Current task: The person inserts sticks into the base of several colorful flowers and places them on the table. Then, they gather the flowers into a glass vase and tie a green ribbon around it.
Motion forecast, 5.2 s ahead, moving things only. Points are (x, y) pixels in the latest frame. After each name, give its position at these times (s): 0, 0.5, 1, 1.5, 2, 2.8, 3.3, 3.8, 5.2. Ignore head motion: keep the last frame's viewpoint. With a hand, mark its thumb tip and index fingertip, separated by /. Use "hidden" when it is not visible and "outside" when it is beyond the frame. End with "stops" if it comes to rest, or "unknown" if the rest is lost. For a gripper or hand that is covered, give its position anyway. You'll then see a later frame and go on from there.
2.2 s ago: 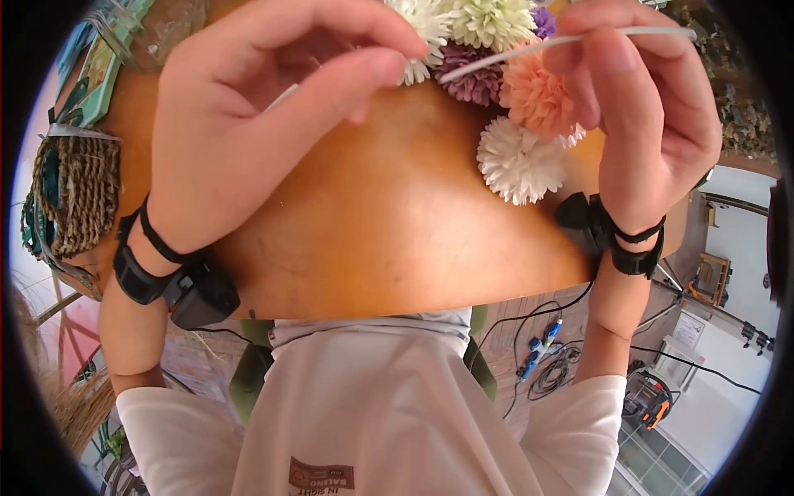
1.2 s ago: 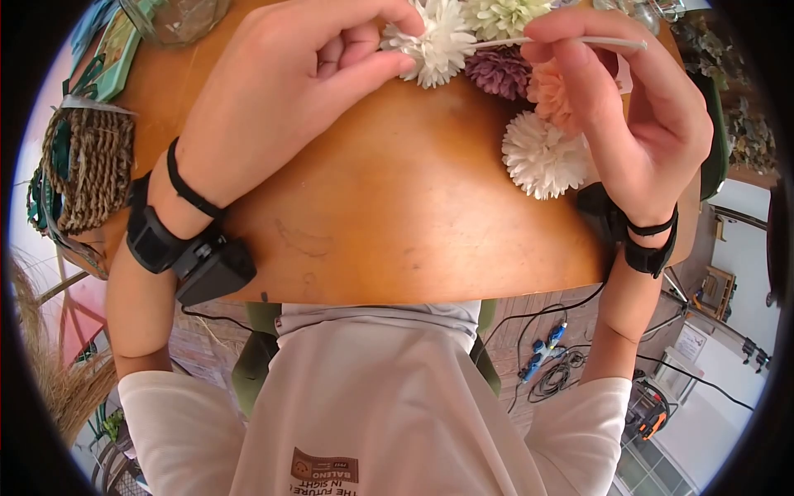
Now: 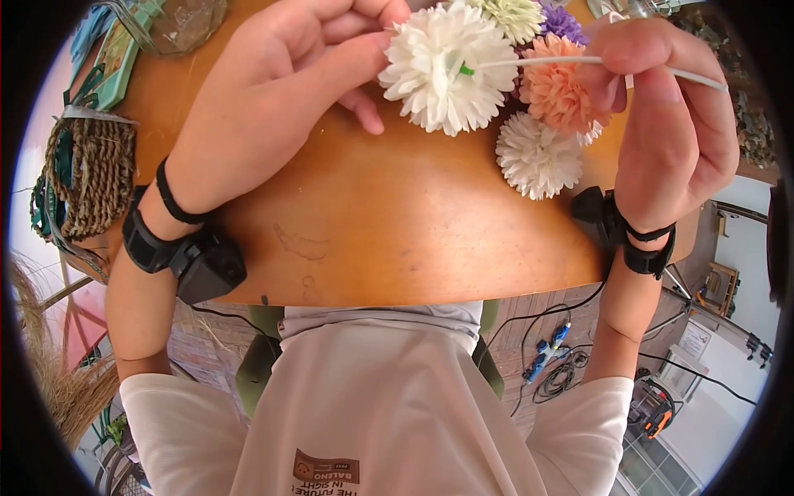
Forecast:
white pompom flower: (448, 68) (448, 70) (456, 65) (455, 73) (450, 78) (450, 82) (451, 85) stops
thin white stick: (595, 60) (590, 65) (603, 52) (592, 61) (596, 74) (596, 75) (594, 76) (595, 80) (608, 81)
left hand: (388, 48)/(402, 37) (388, 51)/(402, 37) (391, 67)/(412, 24) (398, 94)/(417, 25) (398, 92)/(414, 32) (397, 96)/(417, 37) unknown
right hand: (666, 82)/(618, 42) (658, 80)/(610, 46) (681, 80)/(631, 49) (635, 73)/(590, 59) (631, 86)/(574, 63) (622, 81)/(570, 65) (621, 81)/(567, 68) (610, 87)/(557, 72) (596, 93)/(554, 68)

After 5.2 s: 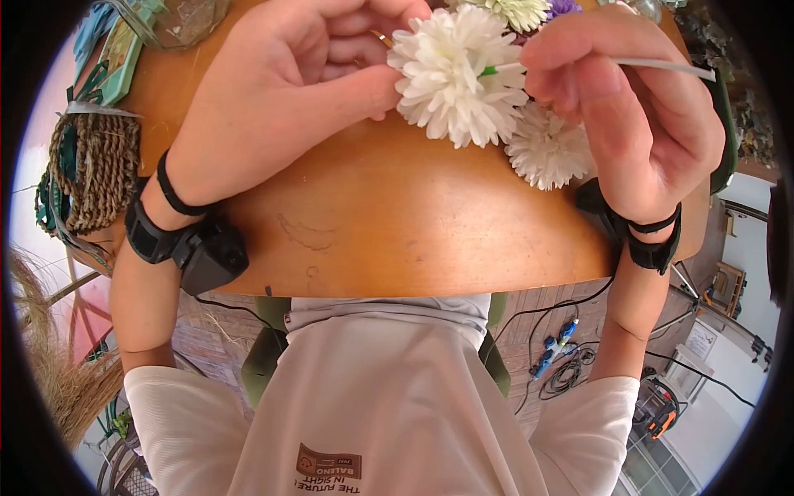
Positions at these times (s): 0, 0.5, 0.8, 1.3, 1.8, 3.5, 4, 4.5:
right hand: (601, 73)/(557, 48) (591, 67)/(547, 44) (587, 69)/(547, 50) (590, 70)/(547, 47) (581, 75)/(541, 47) (564, 78)/(533, 62) stops

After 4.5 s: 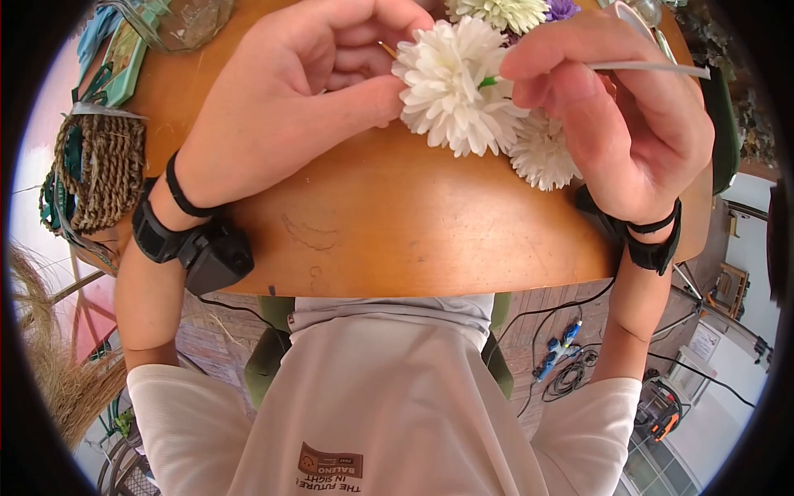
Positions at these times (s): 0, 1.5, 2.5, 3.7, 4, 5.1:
thin white stick: (600, 66) (463, 153) (494, 45) hidden hidden hidden
right hand: (565, 77)/(534, 61) (485, 140)/(398, 54) unknown

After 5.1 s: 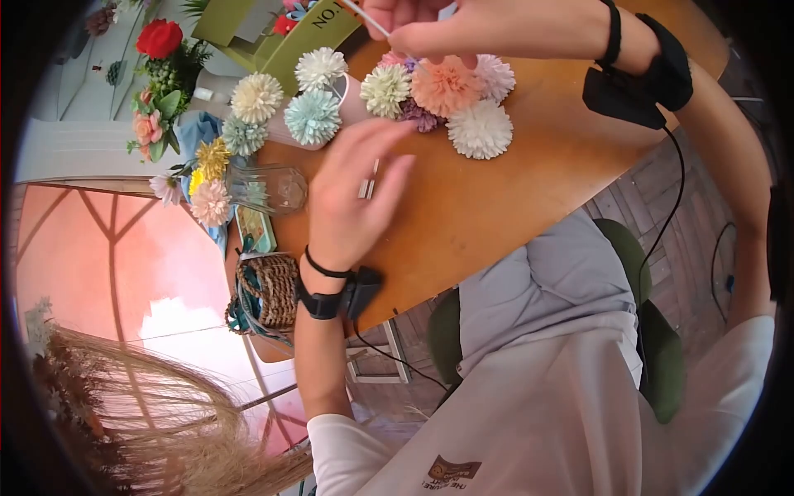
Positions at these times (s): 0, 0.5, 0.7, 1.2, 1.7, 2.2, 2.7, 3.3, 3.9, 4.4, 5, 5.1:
white pompom flower: (480, 129) (459, 153) (342, 142) (347, 160) (349, 164) (340, 159) (318, 161) (329, 150) (340, 175) stops
thin white stick: (366, 17) (385, 12) (329, 40) (333, 107) (340, 114) (338, 112) (354, 105) (345, 90) (349, 106) stops
left hand: (397, 161)/(407, 128) (442, 177)/(462, 144) (321, 153)/(332, 125) (337, 175)/(326, 148) (344, 179)/(324, 148) (338, 179)/(311, 151) (291, 201)/(290, 169) (315, 200)/(285, 163) (326, 199)/(297, 167) (333, 202)/(302, 166) (330, 201)/(302, 165) (321, 200)/(298, 165)
right hand: (410, 42)/(407, 35) (415, 32)/(415, 39) (333, 41)/(336, 48) (336, 119)/(323, 123) (347, 131)/(331, 128) (340, 124)/(328, 117) (334, 116)/(323, 107) (344, 119)/(328, 110) (349, 133)/(334, 126) stops

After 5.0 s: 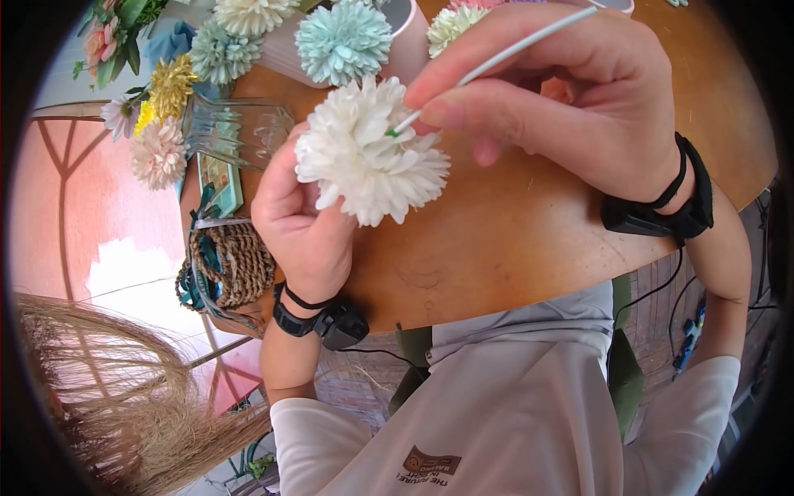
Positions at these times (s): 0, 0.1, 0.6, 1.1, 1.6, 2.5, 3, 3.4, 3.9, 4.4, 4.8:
white pompom flower: (372, 151) (369, 144) (299, 112) (236, 125) (291, 83) hidden outside outside stops
thin white stick: (484, 67) (484, 60) (418, 26) (371, 111) (364, 187) outside hidden hidden hidden hidden hidden
left hand: (352, 190)/(314, 117) (339, 185)/(304, 114) (248, 174)/(268, 103) (348, 157)/(375, 94) (333, 170)/(388, 180) (377, 161)/(403, 167) (309, 140)/(351, 143) (262, 123)/(302, 123) (240, 119)/(276, 117) (245, 111)/(275, 111) (255, 111)/(281, 113)
right hand: (460, 121)/(431, 93) (458, 113)/(431, 82) (466, 11)/(444, 30) (418, 122)/(433, 153) (410, 188)/(412, 126) unknown

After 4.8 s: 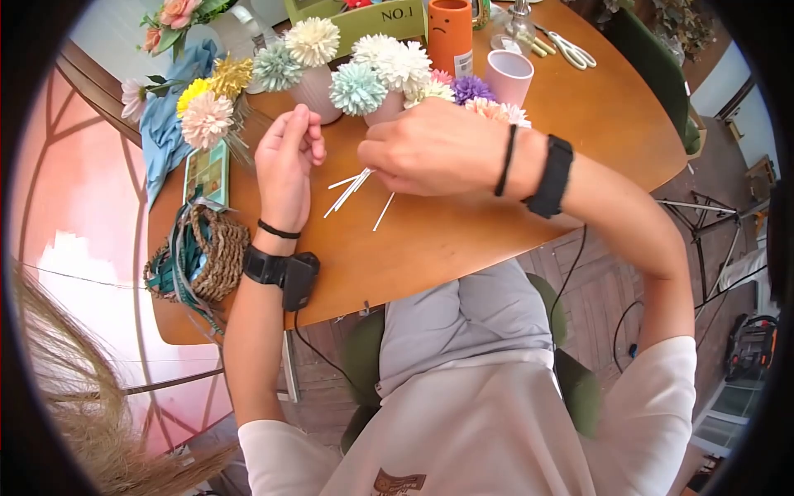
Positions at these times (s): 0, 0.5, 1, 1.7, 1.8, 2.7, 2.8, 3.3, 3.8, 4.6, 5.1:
thin white stick: (362, 176) (445, 75) (449, 50) (469, 44) (469, 50) (456, 73) (452, 86) (476, 56) (470, 60) (466, 78) (457, 86)
peach pompom flower: (486, 115) (486, 115) (486, 115) (486, 115) (486, 115) (486, 115) (486, 115) (486, 115) (469, 165) (424, 153) (401, 156)
left hand: (299, 112)/(313, 119) (312, 114)/(324, 125) (315, 117)/(329, 128) (317, 117)/(330, 130) unknown
right hand: (392, 164)/(394, 156) (455, 84)/(435, 92) (452, 58)/(438, 67) (473, 54)/(459, 57) (471, 59)/(461, 62) (461, 80)/(449, 85) (457, 93)/(448, 98) (478, 64)/(463, 60) (473, 63)/(457, 61) (454, 95)/(445, 89) (454, 100)/(446, 88)

